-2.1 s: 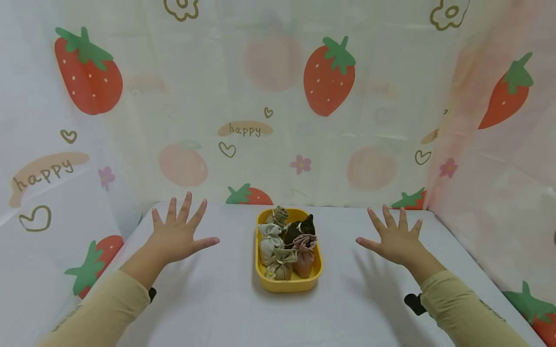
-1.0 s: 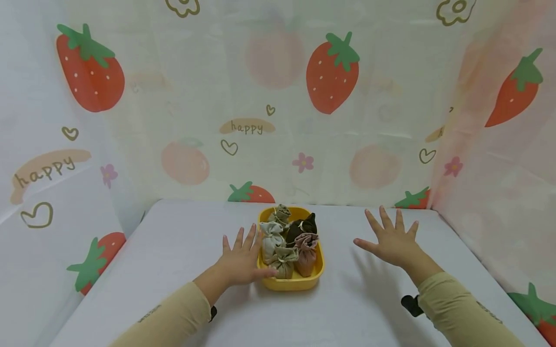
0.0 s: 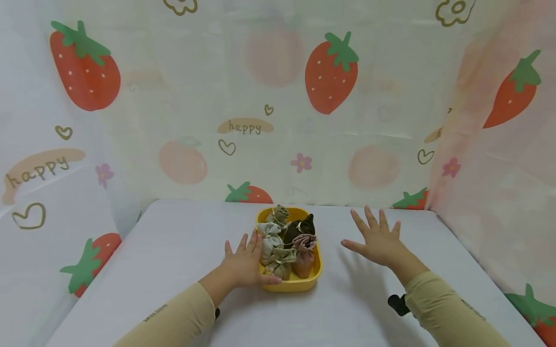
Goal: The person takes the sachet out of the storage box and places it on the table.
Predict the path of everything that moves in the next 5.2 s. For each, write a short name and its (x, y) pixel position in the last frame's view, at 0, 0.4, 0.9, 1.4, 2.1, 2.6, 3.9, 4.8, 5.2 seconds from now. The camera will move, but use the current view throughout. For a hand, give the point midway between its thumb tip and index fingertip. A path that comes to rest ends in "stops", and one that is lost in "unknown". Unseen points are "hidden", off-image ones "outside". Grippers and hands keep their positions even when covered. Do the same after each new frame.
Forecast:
pink sachet: (303, 257) (303, 257) (303, 257) (303, 257) (302, 258) (302, 259) (308, 247) (329, 229) (345, 226)
right hand: (339, 222) (331, 221) (321, 219) (305, 232) (297, 240) (299, 242) (308, 225) (329, 207) (342, 205)

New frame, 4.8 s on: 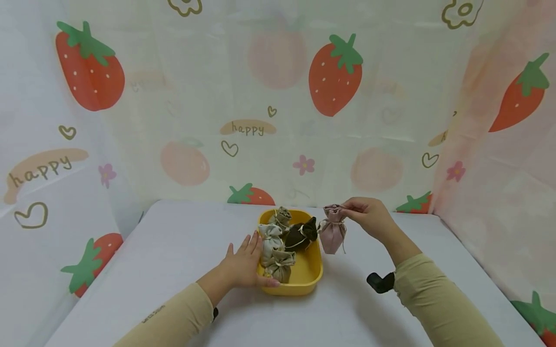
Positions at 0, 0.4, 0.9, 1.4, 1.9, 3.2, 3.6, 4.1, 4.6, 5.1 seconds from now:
pink sachet: (332, 232) (348, 229) (355, 233) (351, 238) stops
right hand: (332, 210) (345, 208) (352, 212) (349, 217) (348, 220) (311, 220) (296, 237) (287, 252) stops

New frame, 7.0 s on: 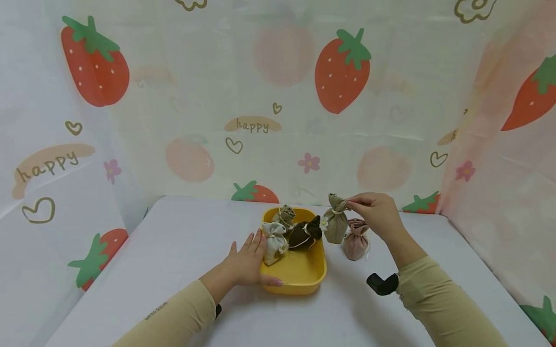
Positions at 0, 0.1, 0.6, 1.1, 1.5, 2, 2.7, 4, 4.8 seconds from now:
khaki sachet with flower: (335, 222) (341, 220) (369, 211) (388, 213) (384, 228) (378, 240) stops
right hand: (337, 201) (343, 200) (369, 191) (386, 193) (382, 209) (376, 221) (379, 215) (342, 206) (314, 225)

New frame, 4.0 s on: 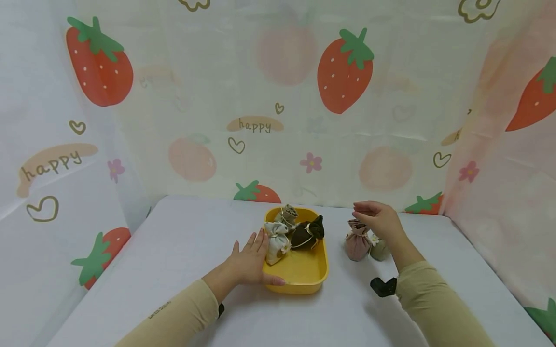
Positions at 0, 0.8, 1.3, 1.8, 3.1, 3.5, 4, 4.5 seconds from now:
dark green sachet: (306, 234) (306, 234) (305, 234) (305, 234) (311, 234) (321, 223) (346, 208) (383, 204)
right hand: (344, 207) (316, 225) (312, 230) (311, 227) (317, 215) (328, 205) (354, 191) (391, 188)

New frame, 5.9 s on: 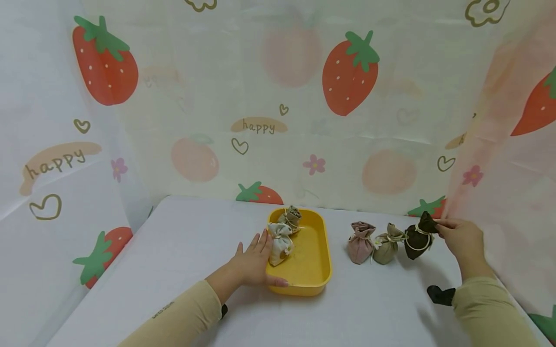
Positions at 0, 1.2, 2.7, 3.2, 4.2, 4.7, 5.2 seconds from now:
dark green sachet: (419, 238) (408, 246) (412, 239) stops
right hand: (422, 220) (406, 227) (350, 200) (317, 204) (287, 218) (282, 225) (281, 227)

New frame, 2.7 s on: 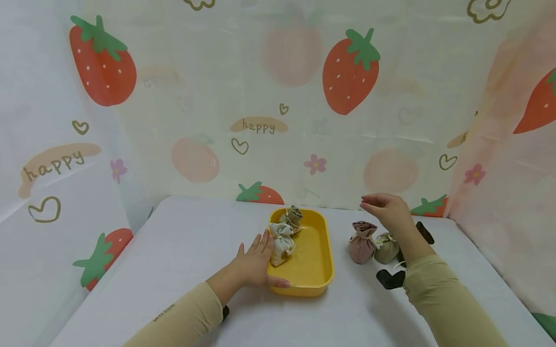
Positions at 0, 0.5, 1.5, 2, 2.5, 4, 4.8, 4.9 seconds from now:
white sachet: (281, 245) (281, 245) (281, 245) (283, 245) (282, 245) (297, 223) (338, 226) (343, 227)
right hand: (351, 200) (318, 204) (288, 218) (282, 225) (282, 227) (303, 207) (341, 209) (346, 211)

